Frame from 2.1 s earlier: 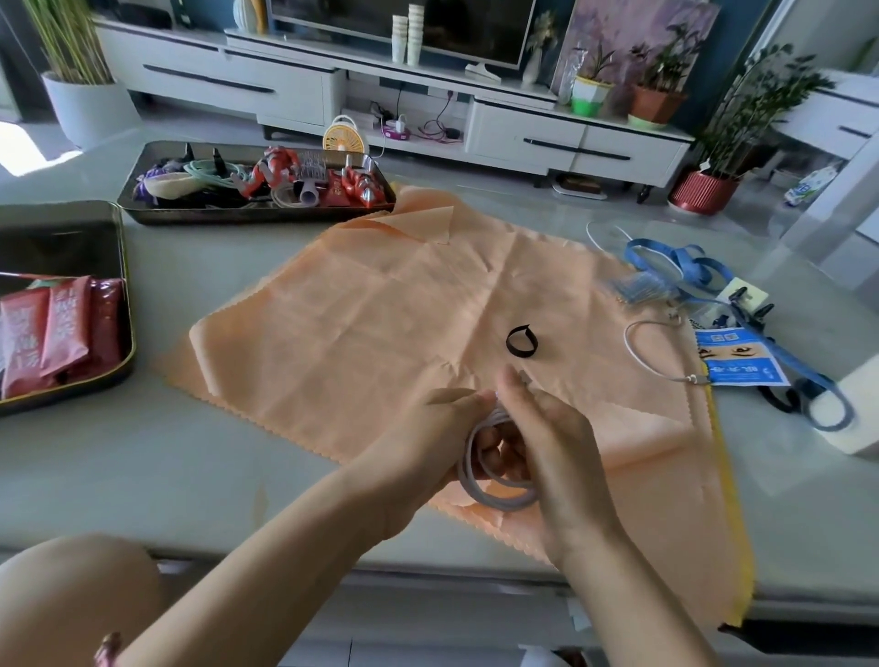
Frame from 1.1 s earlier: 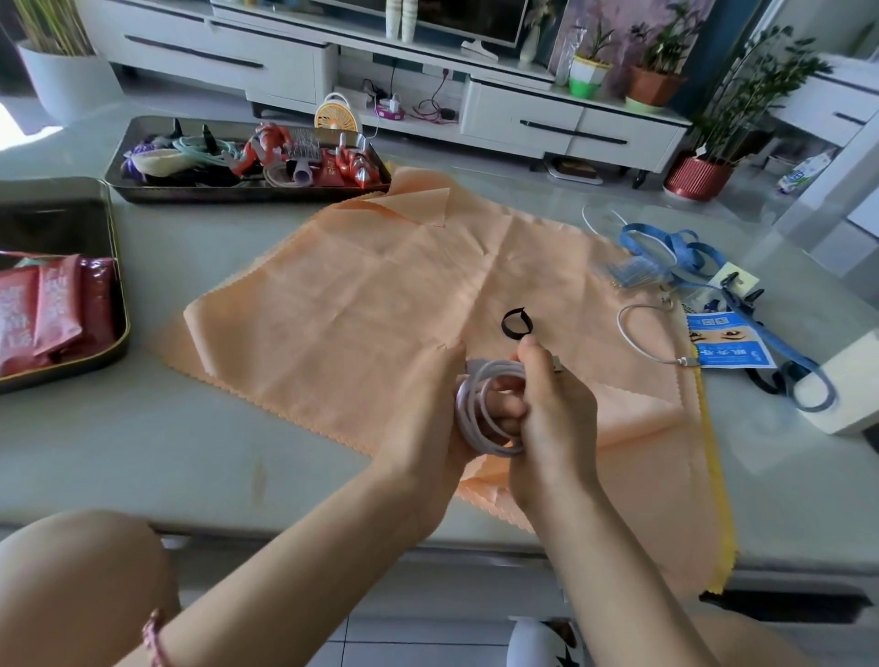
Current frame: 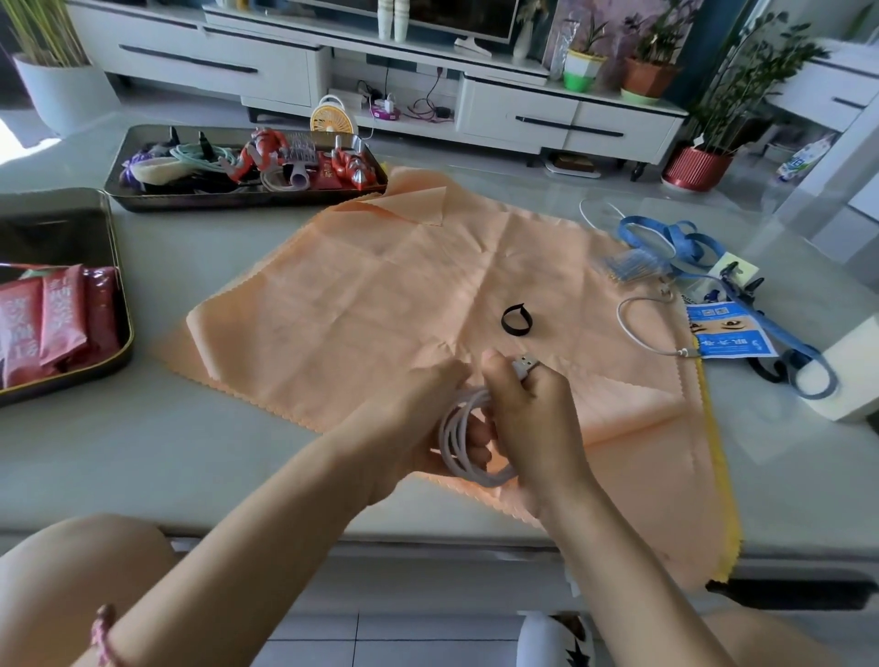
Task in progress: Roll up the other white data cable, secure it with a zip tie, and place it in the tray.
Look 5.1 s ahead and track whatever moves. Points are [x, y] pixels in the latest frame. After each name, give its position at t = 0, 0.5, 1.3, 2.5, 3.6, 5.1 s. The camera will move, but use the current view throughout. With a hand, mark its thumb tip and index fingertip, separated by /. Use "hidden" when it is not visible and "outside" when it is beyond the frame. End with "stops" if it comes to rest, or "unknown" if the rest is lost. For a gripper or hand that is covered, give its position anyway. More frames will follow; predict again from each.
white data cable: [472, 437] [442, 407] [419, 357] [500, 384] [519, 427] [505, 438]
black cable tie: [516, 319] [516, 319] [451, 312] [473, 397] [487, 395] [469, 400]
right hand: [488, 347]/[496, 405] [449, 311]/[461, 361] [451, 328]/[443, 343] [462, 391]/[461, 375] [492, 339]/[488, 347] [462, 400]/[465, 375]

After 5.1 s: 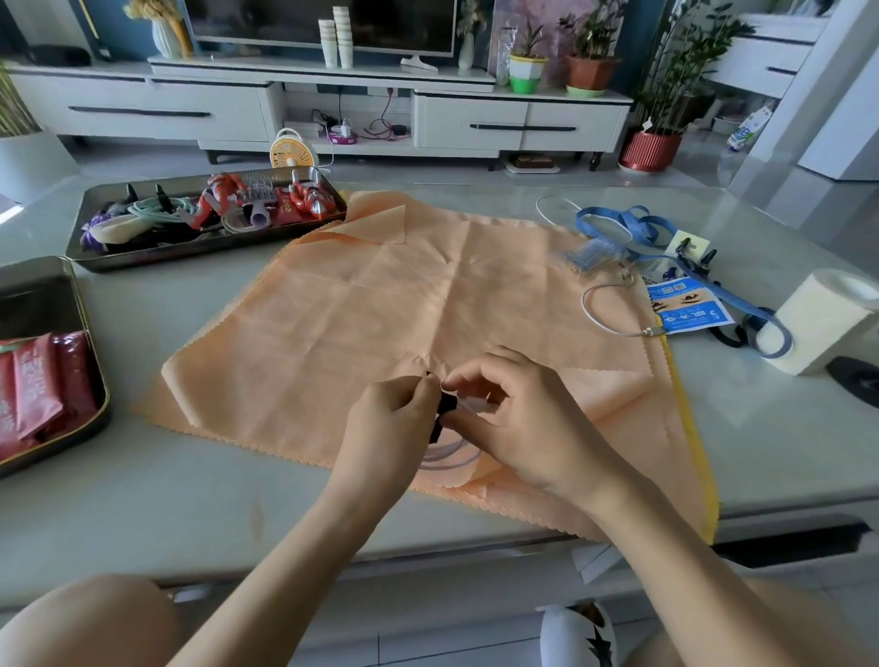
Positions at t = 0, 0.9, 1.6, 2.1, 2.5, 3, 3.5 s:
white data cable: [450, 443] [450, 437] [337, 424] [267, 331] [204, 227] [182, 204] [165, 191]
black cable tie: [442, 410] [436, 388] [274, 387] [182, 296] [132, 192] hidden hidden
left hand: [425, 375]/[452, 415] [420, 361]/[441, 386] [278, 375]/[291, 378] [75, 311]/[131, 323] [61, 277]/[73, 260] [37, 273]/[41, 262] [128, 290]/[130, 276]
right hand: [435, 411]/[435, 386] [421, 413]/[425, 364] [284, 391]/[277, 371] [215, 309]/[208, 299] [155, 199]/[153, 199] [141, 176]/[163, 165] [329, 270]/[317, 266]

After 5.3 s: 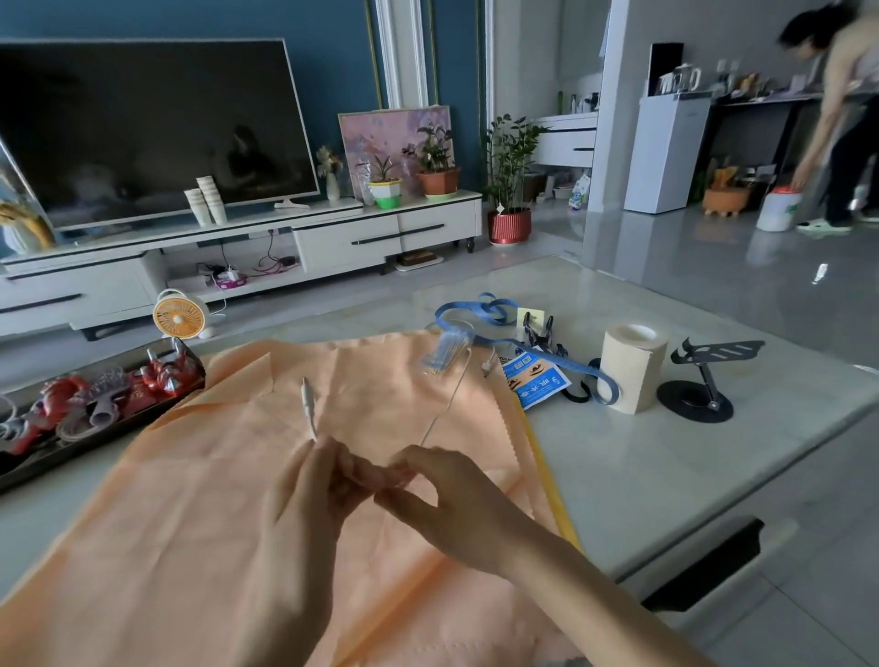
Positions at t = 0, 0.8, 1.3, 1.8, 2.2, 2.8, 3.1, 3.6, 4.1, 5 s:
white data cable: hidden [292, 516] [296, 557] [253, 537] [173, 542] [265, 559] [258, 518] [207, 517] [317, 562] [174, 580]

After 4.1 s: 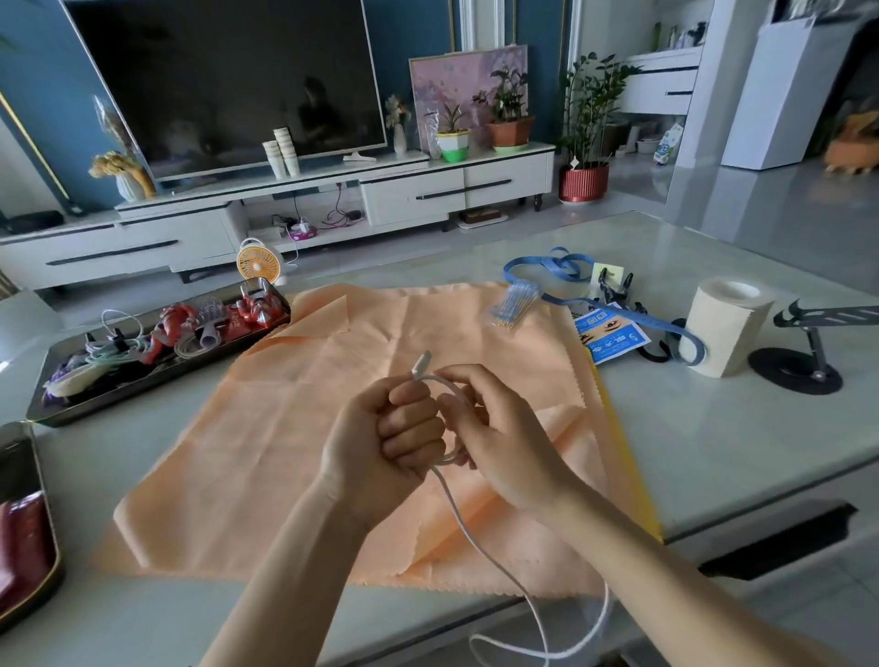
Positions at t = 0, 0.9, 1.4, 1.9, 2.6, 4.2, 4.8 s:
white data cable: [442, 433] [358, 415] [410, 472] [368, 415] [415, 453] [444, 529] [395, 435]
left hand: [414, 378]/[395, 402] [317, 360]/[285, 383] [413, 421]/[445, 447] [344, 381]/[332, 391] [401, 402]/[394, 425] [432, 444]/[446, 481] [398, 422]/[430, 445]
right hand: [442, 392]/[426, 377] [419, 474]/[414, 499] [463, 401]/[469, 424] [423, 507]/[408, 486] [429, 389]/[429, 412] [454, 423]/[470, 451] [409, 507]/[397, 456]

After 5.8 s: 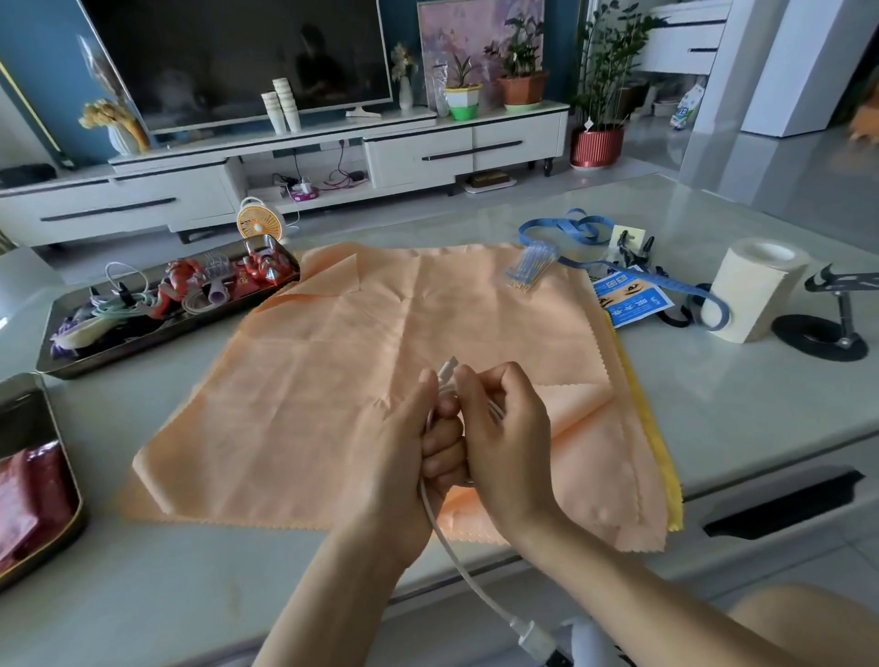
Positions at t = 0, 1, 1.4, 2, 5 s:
white data cable: [442, 440] [428, 416] [465, 445] [484, 450] hidden
left hand: [435, 365]/[449, 412] [370, 379]/[358, 429] [431, 397]/[425, 446] [481, 409]/[488, 433] unknown
right hand: [456, 363]/[462, 396] [460, 385]/[476, 394] [469, 376]/[464, 423] [480, 377]/[465, 406] [648, 335]/[660, 359]

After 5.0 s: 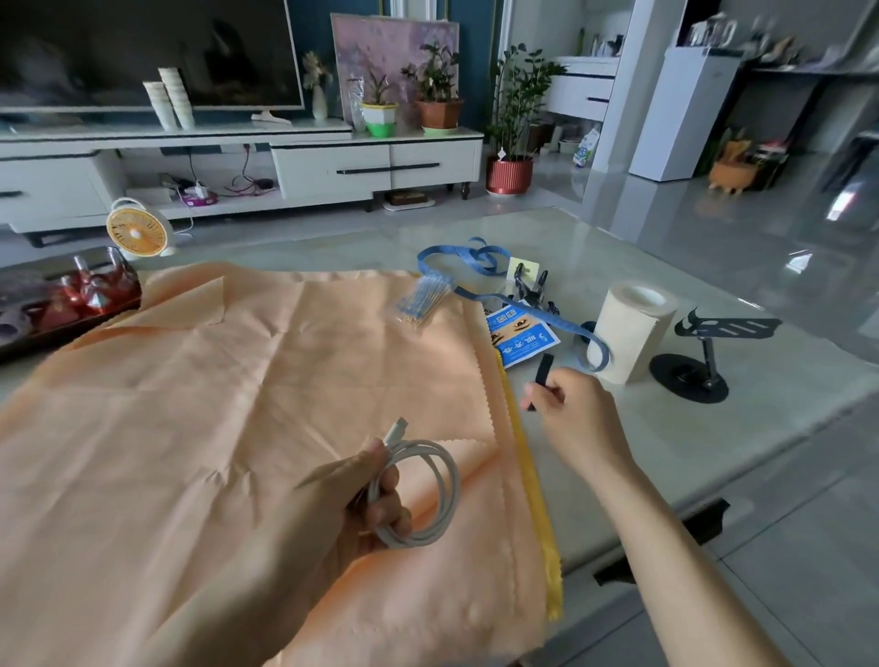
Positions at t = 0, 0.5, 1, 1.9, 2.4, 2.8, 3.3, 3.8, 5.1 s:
white data cable: hidden hidden [230, 603] outside outside outside outside outside outside
black cable tie: [541, 377] [278, 573] [208, 604] [208, 644] outside [198, 649] [126, 647] outside outside
right hand: [530, 381]/[541, 411] [325, 454]/[331, 466] [279, 567]/[294, 561] [268, 602]/[279, 553] [288, 549]/[273, 541] [261, 527]/[254, 540] [237, 558]/[230, 544] [99, 556]/[97, 552] outside

